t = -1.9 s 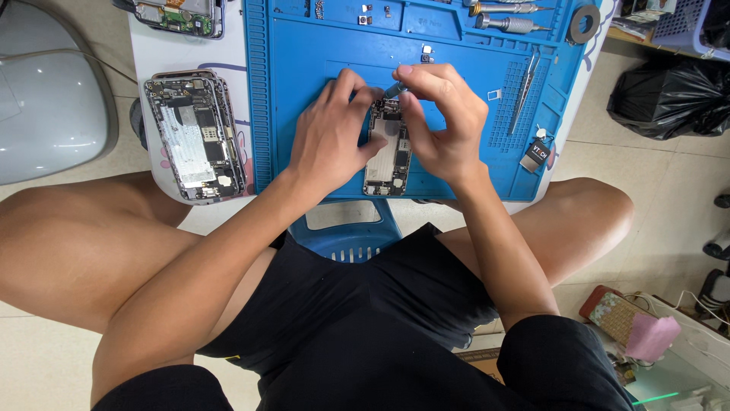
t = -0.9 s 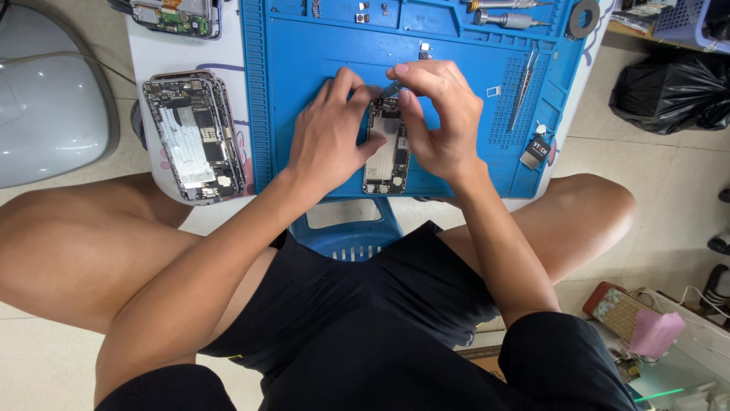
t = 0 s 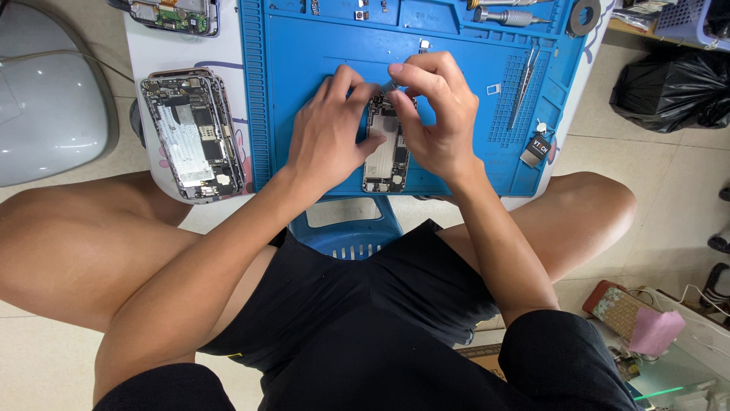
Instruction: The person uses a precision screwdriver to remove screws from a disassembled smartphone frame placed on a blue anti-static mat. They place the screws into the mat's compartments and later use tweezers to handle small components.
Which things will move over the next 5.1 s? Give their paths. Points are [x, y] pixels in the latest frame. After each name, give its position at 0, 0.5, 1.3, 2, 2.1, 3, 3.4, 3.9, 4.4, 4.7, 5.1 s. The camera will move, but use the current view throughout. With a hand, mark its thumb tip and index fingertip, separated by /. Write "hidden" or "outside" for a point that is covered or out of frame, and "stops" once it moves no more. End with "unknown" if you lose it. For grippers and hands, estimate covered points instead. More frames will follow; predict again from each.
light blue precision screwdriver: [391, 87] [398, 86] [448, 64] [451, 63] [458, 60] [464, 70] [455, 73] [450, 75] [447, 77] [446, 77] [457, 72]
left hand: [381, 137]/[370, 94] [382, 138]/[376, 91] [385, 87]/[386, 81] [360, 71]/[363, 81] [328, 46]/[330, 58] [281, 31]/[299, 37] [293, 19]/[300, 35] [311, 34]/[311, 27] [307, 31]/[314, 31] [311, 38]/[313, 23] [321, 47]/[316, 26]
right hand: [398, 85]/[395, 71] [402, 87]/[405, 67] [466, 62]/[493, 41] [471, 63]/[499, 43] [481, 60]/[507, 41] [486, 68]/[514, 51] [476, 71]/[504, 53] [470, 73]/[497, 55] [467, 73]/[494, 57] [467, 73]/[492, 57] [476, 72]/[515, 42]

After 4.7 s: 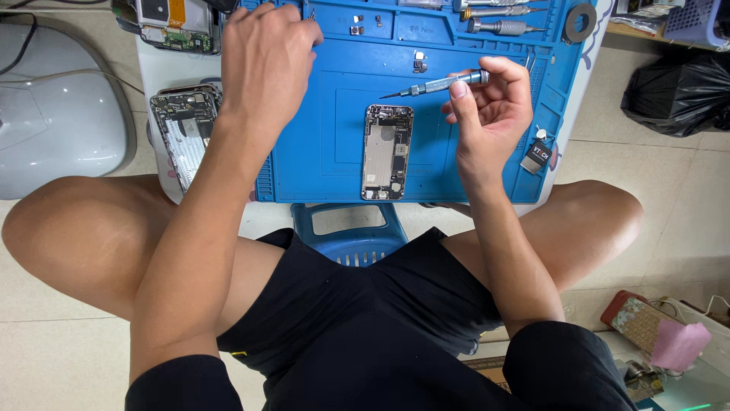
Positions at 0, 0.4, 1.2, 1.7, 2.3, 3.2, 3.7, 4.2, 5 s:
light blue precision screwdriver: [438, 86] [448, 81] [409, 89] [394, 96] [392, 95] [389, 97] stops
left hand: [310, 52]/[312, 38] [320, 60]/[313, 41] [381, 149]/[385, 99] [383, 144]/[376, 105] [381, 140]/[378, 101] [383, 146]/[376, 104] [382, 145]/[383, 98] [383, 147]/[374, 110] [381, 144]/[381, 104]
right hand: [458, 82]/[482, 66] [467, 81]/[504, 51] [415, 88]/[417, 62] [400, 93]/[396, 74] [398, 93]/[395, 72] [393, 96]/[392, 77] [387, 101]/[383, 83] [385, 105]/[391, 98] [394, 104]/[383, 92]

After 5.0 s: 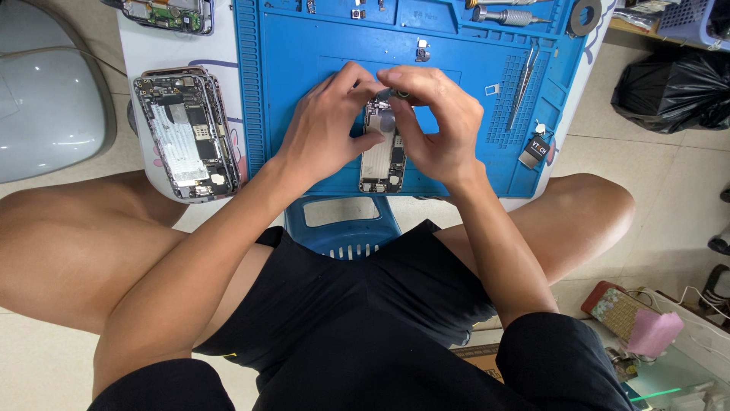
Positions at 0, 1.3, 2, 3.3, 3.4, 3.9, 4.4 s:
left hand: [380, 136]/[382, 94] [393, 100]/[376, 90] [401, 100]/[395, 79] [386, 95]/[407, 43] [396, 108]/[406, 24] [352, 105]/[358, 72] [372, 124]/[370, 86]
right hand: [398, 95]/[388, 81] [389, 96]/[381, 90] [389, 97]/[381, 94] [376, 100]/[380, 88] [387, 92]/[388, 79] [406, 86]/[415, 66] [396, 87]/[405, 68]

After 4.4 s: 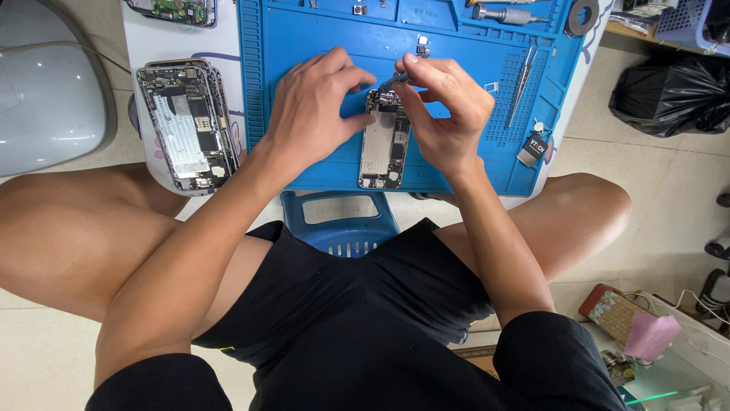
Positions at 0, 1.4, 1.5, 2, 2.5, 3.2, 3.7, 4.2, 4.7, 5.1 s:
light blue precision screwdriver: [395, 80] [385, 88] [389, 87] [389, 83] [416, 71] [444, 58] [441, 61] [461, 62] [472, 69] [473, 70]
left hand: [373, 120]/[371, 82] [373, 115]/[372, 84] [376, 118]/[372, 83] [375, 117]/[371, 85] [380, 103]/[378, 83] [381, 87]/[384, 88] [378, 86]/[379, 92] [271, 9]/[285, 20] [264, 4]/[281, 31] [275, 6]/[272, 43]
right hand: [397, 81]/[407, 61] [382, 90]/[390, 77] [388, 84]/[396, 73] [394, 82]/[394, 75] [427, 68]/[451, 54] [461, 51]/[495, 34] [458, 53]/[492, 36] [478, 55]/[513, 40] [489, 64]/[527, 49] [489, 64]/[528, 52]

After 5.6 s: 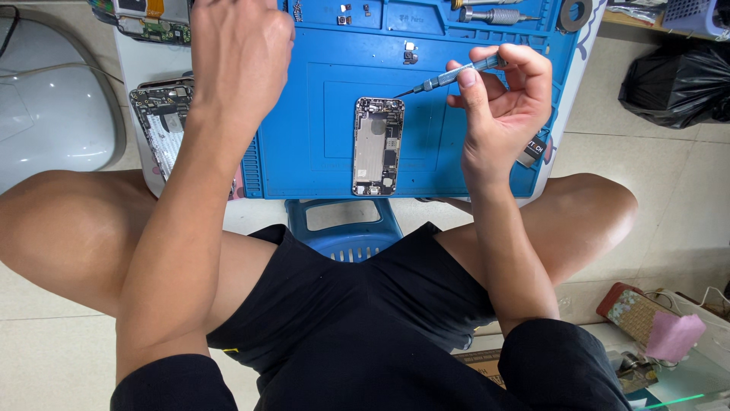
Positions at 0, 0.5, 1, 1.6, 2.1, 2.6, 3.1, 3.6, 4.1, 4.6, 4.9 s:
light blue precision screwdriver: [453, 76] [453, 79] [435, 84] [436, 79] [435, 87] [392, 95] [384, 96] [379, 99] [363, 102] [369, 102] [373, 98]
left hand: [257, 30]/[269, 47] [276, 30]/[269, 44] [265, 25]/[271, 42] [275, 33]/[264, 44] [370, 136]/[363, 89] [370, 133]/[366, 92] [371, 134]/[363, 95] [369, 132]/[367, 96] [375, 125]/[356, 103] [370, 127]/[366, 99] [372, 129]/[367, 92]
right hand: [466, 68]/[502, 55] [464, 69]/[501, 52] [430, 81]/[444, 60] [423, 90]/[445, 50] [415, 99]/[463, 57] [383, 106]/[402, 75] [380, 106]/[395, 75] [378, 94]/[386, 81] [374, 104]/[363, 88] [378, 89]/[374, 89] [383, 100]/[383, 89]

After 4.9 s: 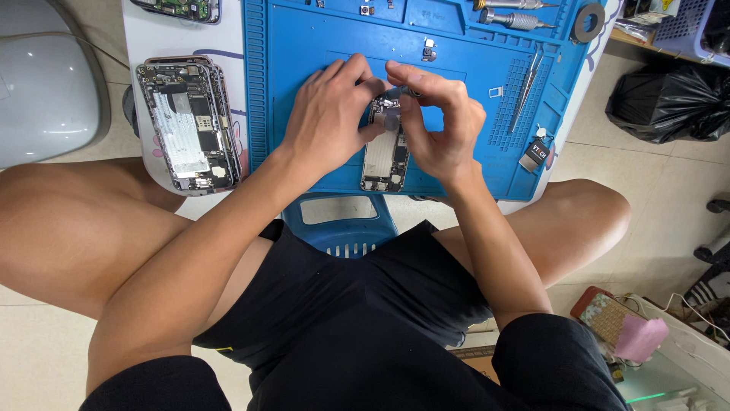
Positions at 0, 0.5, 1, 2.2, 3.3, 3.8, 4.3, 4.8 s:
light blue precision screwdriver: [397, 92] [393, 94] [394, 85] [459, 68] [467, 69] [472, 74] stops
left hand: [385, 124]/[383, 86] [383, 125]/[381, 90] [383, 126]/[377, 92] [399, 98]/[396, 93] [264, 19]/[272, 38] [271, 24]/[288, 47] [294, 31]/[281, 43] [300, 29]/[286, 38]
right hand: [406, 96]/[410, 84] [387, 102]/[401, 86] [406, 86]/[401, 76] [482, 61]/[517, 39] [488, 64]/[523, 45] [491, 68]/[530, 50] [490, 68]/[526, 52] [486, 70]/[522, 54]

